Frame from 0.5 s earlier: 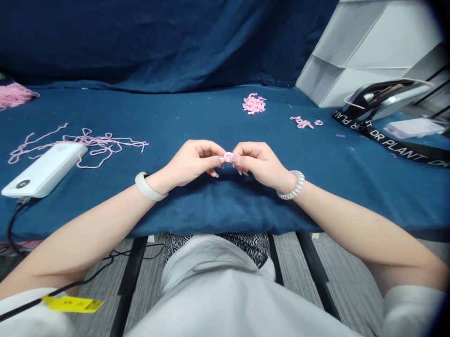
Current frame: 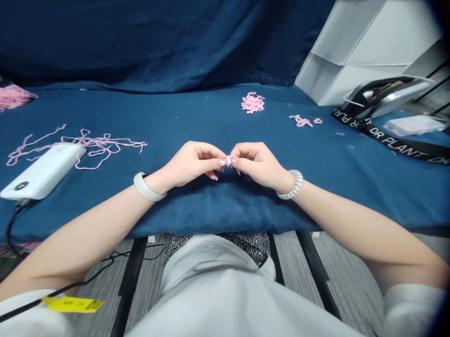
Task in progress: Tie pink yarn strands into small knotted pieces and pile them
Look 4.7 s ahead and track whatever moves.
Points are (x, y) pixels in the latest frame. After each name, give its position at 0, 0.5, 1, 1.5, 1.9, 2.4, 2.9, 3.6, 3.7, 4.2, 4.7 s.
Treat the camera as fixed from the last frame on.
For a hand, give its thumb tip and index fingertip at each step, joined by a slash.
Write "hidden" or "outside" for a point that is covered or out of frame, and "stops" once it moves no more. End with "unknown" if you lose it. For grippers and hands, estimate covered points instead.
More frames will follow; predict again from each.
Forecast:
small knotted pink yarn piece: (228, 161) (229, 161) (228, 160) (225, 156) (226, 154) (226, 157) (227, 158) (226, 151) (227, 149) (259, 104) hidden
left hand: (229, 163)/(229, 163) (229, 165)/(230, 163) (229, 162)/(226, 165) (226, 159)/(222, 160) (225, 158)/(222, 160) (227, 160)/(222, 163) (228, 163)/(223, 165) (221, 154)/(218, 156) (218, 152)/(218, 152) (229, 180)/(232, 174) (220, 168)/(221, 161)
right hand: (227, 160)/(233, 168) (227, 161)/(234, 169) (229, 161)/(232, 168) (228, 152)/(238, 166) (228, 146)/(232, 161) (220, 160)/(229, 168) (221, 157)/(230, 166) (226, 144)/(232, 156) (229, 142)/(233, 154) (258, 103)/(258, 110) (259, 109)/(274, 99)

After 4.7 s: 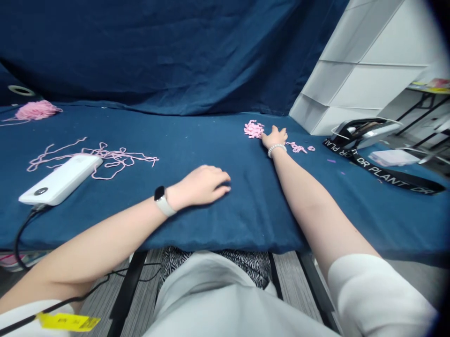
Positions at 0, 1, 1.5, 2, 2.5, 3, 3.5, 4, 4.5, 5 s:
pink yarn strand: hidden (137, 155) (126, 121) (146, 154) (150, 155) (198, 152) (196, 146) (205, 139) (213, 150) (220, 155)
left hand: (227, 185)/(227, 179) (141, 155)/(139, 155) (120, 112)/(112, 105) (183, 149)/(188, 142) (191, 151)/(193, 137) (194, 154)/(197, 151) (189, 154)/(189, 154) (190, 154)/(189, 155) (191, 154)/(193, 153) (189, 154)/(187, 156)
right hand: (260, 135)/(273, 127) (262, 137)/(274, 128) (263, 137)/(275, 127) (226, 138)/(220, 144) (192, 160)/(187, 142) (201, 152)/(204, 154) (229, 113)/(236, 122) (257, 96)/(257, 103) (265, 127)/(259, 125) (272, 159)/(271, 163)

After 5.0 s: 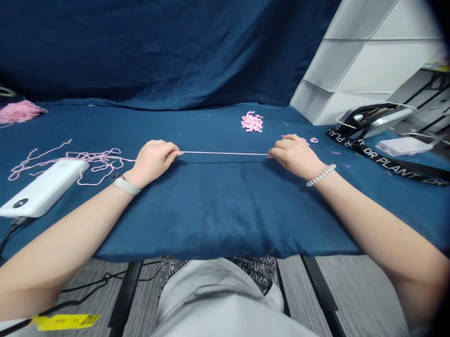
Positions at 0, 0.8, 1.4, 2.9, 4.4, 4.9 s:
pink yarn strand: (215, 153) (216, 156) (228, 190) (226, 209) stops
left hand: (181, 154)/(179, 156) (181, 156)/(178, 158) (171, 144)/(192, 160) (229, 190)/(229, 183) (230, 186)/(230, 182) (234, 196)/(233, 198)
right hand: (270, 154)/(270, 159) (271, 162)/(273, 165) (295, 183)/(308, 191) (233, 179)/(230, 164) (228, 185)/(236, 190) (227, 202)/(237, 199)

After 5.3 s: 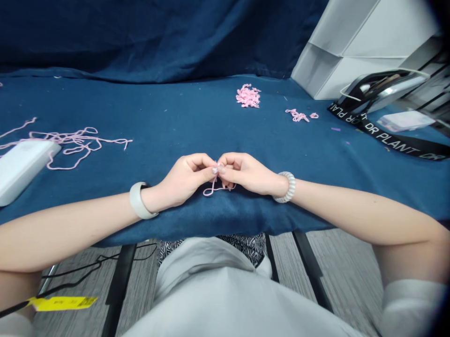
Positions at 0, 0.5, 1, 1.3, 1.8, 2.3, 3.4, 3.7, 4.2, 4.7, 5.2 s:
pink yarn strand: (214, 190) (218, 188) (219, 189) (219, 188) (220, 189) (221, 188) (220, 187) (220, 183) (221, 174) (225, 166) (231, 161)
left hand: (224, 171)/(218, 175) (223, 167)/(216, 173) (228, 170)/(219, 176) (229, 173)/(220, 178) (232, 178)/(220, 184) (230, 179)/(223, 186) (232, 171)/(222, 179) (230, 172)/(221, 177) (229, 172)/(221, 178) (229, 177)/(221, 181) (230, 186)/(222, 188)
right hand: (212, 176)/(221, 177) (222, 161)/(212, 154) (220, 168)/(217, 169) (220, 169)/(218, 168) (222, 174)/(216, 173) (222, 180)/(212, 174) (221, 158)/(221, 165) (224, 146)/(226, 155) (230, 136)/(230, 146) (233, 130)/(233, 142) (238, 127)/(238, 137)

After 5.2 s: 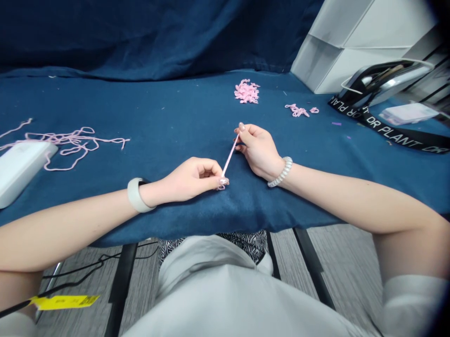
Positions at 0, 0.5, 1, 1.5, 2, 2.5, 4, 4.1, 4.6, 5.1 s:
pink yarn strand: (229, 158) (231, 158) (232, 162) (234, 167) (226, 169) (225, 174) (226, 176) (226, 176) (228, 177) (225, 172)
left hand: (229, 183)/(221, 186) (230, 186)/(221, 189) (229, 192)/(221, 194) (225, 204)/(230, 208) (225, 208)/(229, 211) (224, 204)/(238, 197) (227, 225)/(228, 231) (227, 227)/(228, 233) (229, 222)/(235, 222) (230, 202)/(239, 203)
right hand: (236, 123)/(236, 134) (239, 123)/(237, 133) (240, 123)/(239, 132) (236, 123)/(235, 135) (226, 130)/(226, 143) (224, 135)/(225, 147) (223, 136)/(223, 148) (223, 136)/(223, 148) (224, 134)/(224, 146) (220, 141)/(221, 151)

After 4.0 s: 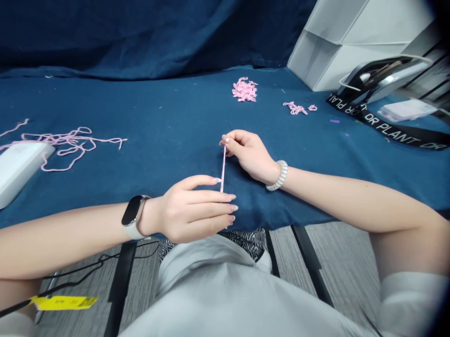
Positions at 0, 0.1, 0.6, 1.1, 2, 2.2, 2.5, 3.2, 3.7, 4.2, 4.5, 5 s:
pink yarn strand: (223, 175) (223, 175) (225, 176) (221, 171) (216, 160) (213, 163) (216, 172) (214, 182) (214, 183) (214, 175) (214, 178) (213, 179)
left hand: (224, 224)/(225, 230) (224, 225)/(224, 232) (226, 221)/(232, 221) (226, 201)/(235, 202) (218, 161)/(215, 159) (218, 162)/(217, 147) (218, 159)/(215, 161) (216, 156)/(210, 161) (221, 162)/(214, 168) (218, 156)/(213, 158) (226, 164)/(223, 165) (225, 163)/(219, 170)
right hand: (219, 135)/(220, 147) (219, 135)/(220, 146) (220, 133)/(221, 145) (217, 140)/(218, 150) (215, 144)/(220, 154) (216, 142)/(221, 152) (222, 132)/(226, 143) (215, 166)/(223, 171) (212, 179)/(223, 182) (220, 144)/(225, 150) (214, 146)/(218, 154) (219, 149)/(210, 151)

